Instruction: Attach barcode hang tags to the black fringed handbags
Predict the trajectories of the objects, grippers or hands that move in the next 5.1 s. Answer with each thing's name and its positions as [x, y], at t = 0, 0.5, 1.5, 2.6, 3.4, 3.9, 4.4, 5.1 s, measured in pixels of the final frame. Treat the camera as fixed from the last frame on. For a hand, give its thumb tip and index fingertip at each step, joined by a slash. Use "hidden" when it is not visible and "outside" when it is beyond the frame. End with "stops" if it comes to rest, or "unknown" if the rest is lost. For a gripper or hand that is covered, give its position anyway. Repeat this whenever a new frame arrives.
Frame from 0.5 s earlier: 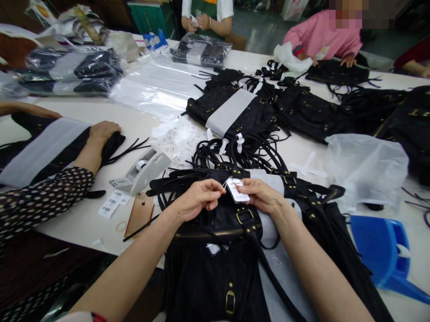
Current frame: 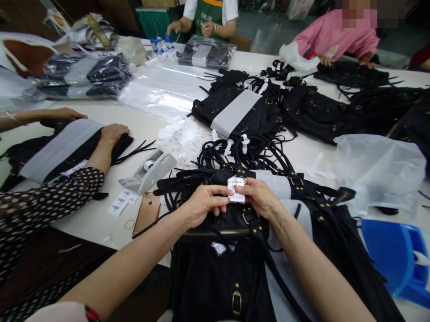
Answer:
white hang tag with red cross print: [236, 190] [232, 187] [224, 177] hidden hidden hidden hidden hidden
gray barcode hang tag: hidden hidden hidden hidden hidden [172, 136] [205, 153] [261, 181]
black fringed handbag: [225, 210] [225, 210] [220, 203] [217, 193] [216, 185] [215, 190] [216, 204] [231, 192]
left hand: [232, 201]/[235, 194] [227, 198]/[228, 191] [218, 179]/[222, 179] [183, 156]/[185, 154] [189, 146]/[187, 147] [173, 129]/[172, 129] [225, 188]/[226, 192] [228, 172]/[231, 173]
right hand: [236, 187]/[240, 186] [235, 191]/[240, 187] [227, 197]/[229, 199] [238, 175]/[241, 171] [238, 173]/[240, 170] [239, 174]/[240, 172] [239, 192]/[228, 179] [257, 179]/[252, 180]

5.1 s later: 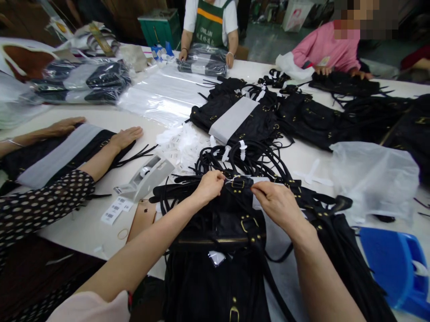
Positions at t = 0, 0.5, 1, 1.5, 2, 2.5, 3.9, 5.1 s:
gray barcode hang tag: [259, 191] [261, 191] [259, 184] [261, 192] [262, 190] [256, 194] [245, 197] [237, 195]
black fringed handbag: [228, 201] [230, 200] [231, 201] [233, 201] [231, 201] [230, 203] [233, 207] [235, 212]
left hand: [226, 180]/[229, 181] [230, 184]/[234, 181] [232, 184]/[234, 185] [216, 185]/[219, 186] [216, 183]/[219, 184] [229, 187]/[233, 189] [242, 186]/[239, 189] [239, 189]/[239, 191]
right hand: [255, 188]/[250, 189] [263, 189]/[261, 194] [250, 189]/[246, 189] [258, 192]/[258, 186] [258, 199]/[256, 195] [254, 186]/[254, 189] [245, 190]/[244, 182] [248, 185]/[245, 179]

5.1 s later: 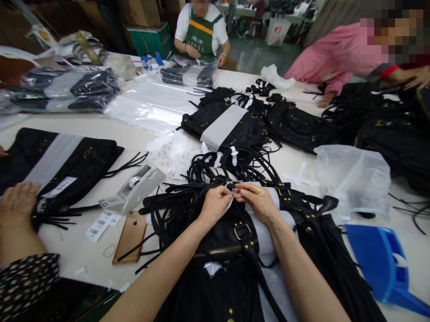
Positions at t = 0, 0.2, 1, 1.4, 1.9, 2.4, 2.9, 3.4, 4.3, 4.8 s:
gray barcode hang tag: [229, 201] [229, 202] [234, 210] [235, 217] [235, 217] [236, 216] [236, 216] [234, 215] [221, 217] [222, 229]
black fringed handbag: [227, 219] [227, 220] [227, 226] [227, 226] [227, 226] [227, 226] [227, 226] [227, 226] [227, 199] [224, 202]
left hand: [231, 195]/[231, 198] [230, 195]/[230, 197] [230, 195]/[234, 197] [231, 196]/[235, 199] [231, 199]/[234, 203] [231, 199]/[235, 203] [230, 199]/[235, 204] [229, 199]/[234, 200] [226, 216]/[222, 203] [224, 226]/[220, 202]
right hand: [239, 191]/[236, 186] [239, 191]/[236, 186] [241, 191]/[240, 190] [236, 194]/[236, 194] [235, 197]/[235, 199] [234, 198]/[235, 200] [234, 198]/[235, 200] [234, 198]/[234, 197] [242, 181]/[232, 175] [240, 195]/[235, 196]

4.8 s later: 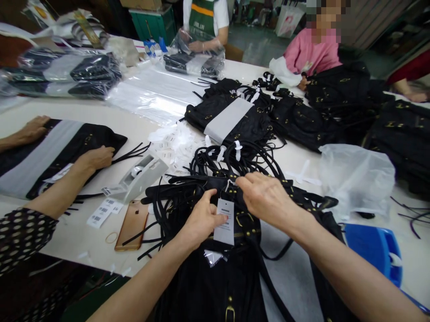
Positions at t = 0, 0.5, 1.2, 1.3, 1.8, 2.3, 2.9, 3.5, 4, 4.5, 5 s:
white hang tag with red cross print: hidden [231, 226] [227, 246] [224, 246] [232, 264] stops
gray barcode hang tag: [224, 222] [223, 237] [216, 243] [215, 257] [215, 275] stops
black fringed handbag: [228, 195] [218, 194] [233, 220] [233, 221] [239, 211] [247, 226] [211, 238] [204, 244] stops
black fringed handbag: hidden hidden hidden hidden hidden [190, 208] [199, 201] [209, 193] stops
left hand: [227, 218]/[223, 195] [225, 220]/[232, 212] [219, 257]/[227, 236] [221, 246]/[225, 227] [242, 197]/[236, 190] [246, 227]/[245, 216] [243, 257]/[251, 234] [193, 167]/[196, 165] [187, 149]/[184, 148] [197, 144]/[191, 138] [194, 145]/[189, 135]
right hand: [245, 189]/[239, 189] [236, 174]/[228, 172] [261, 259]/[245, 234] [262, 263]/[245, 237] [255, 278]/[243, 246] [246, 312]/[232, 308] [220, 196]/[220, 201] [223, 199]/[221, 206] [223, 196]/[221, 203] stops

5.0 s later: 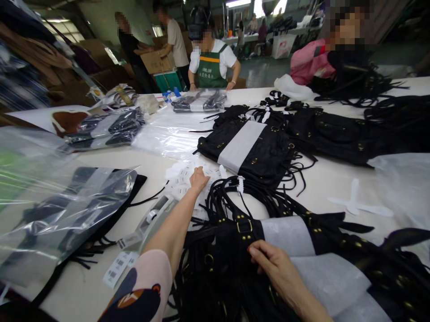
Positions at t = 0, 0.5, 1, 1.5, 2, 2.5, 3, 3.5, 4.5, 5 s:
gray barcode hang tag: hidden [193, 177] [203, 205] [238, 216] [315, 241] [296, 233] [310, 236] [305, 235] [296, 232] [298, 231]
black fringed handbag: [239, 306] [239, 306] [239, 306] [239, 306] outside outside stops
black fringed handbag: [234, 243] [232, 242] [231, 246] [224, 259] [233, 256] [243, 249] [244, 249] [239, 256] [247, 249] [246, 247]
left hand: [210, 177]/[204, 167] [191, 176]/[190, 178] [204, 207]/[202, 197] [269, 288]/[276, 272] outside/[309, 314] [236, 234]/[238, 223] [237, 227]/[242, 226] [217, 239]/[222, 240] [231, 231]/[230, 234] [237, 227]/[234, 232]
right hand: [251, 248]/[249, 259] [251, 248]/[248, 257] [261, 246]/[254, 243] [268, 272]/[254, 258] [347, 254]/[331, 239] [258, 231]/[257, 233] [249, 230]/[248, 230] [262, 233]/[263, 232] [274, 226]/[267, 213] [266, 221]/[265, 222]

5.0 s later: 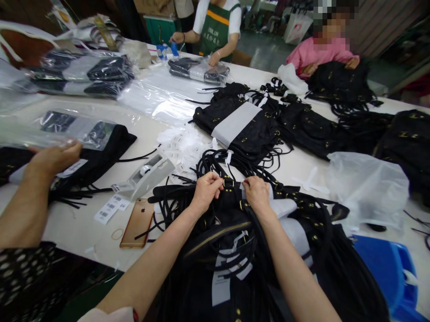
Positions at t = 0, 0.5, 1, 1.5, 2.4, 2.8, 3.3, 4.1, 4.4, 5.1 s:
gray barcode hang tag: [266, 191] [236, 186] [237, 187] [236, 187] stops
black fringed handbag: [227, 197] [232, 204] stops
left hand: [223, 179]/[220, 184] [229, 184]/[231, 186] [233, 184]/[238, 183] [235, 184]/[237, 185] [230, 185]/[232, 186] [230, 186]/[232, 188] [229, 187]/[232, 189] stops
right hand: [245, 182]/[244, 184] [240, 181]/[239, 184] [239, 183]/[238, 183] [237, 183]/[236, 182] [240, 182]/[240, 184] [238, 183]/[238, 184] [236, 185]/[237, 186] stops

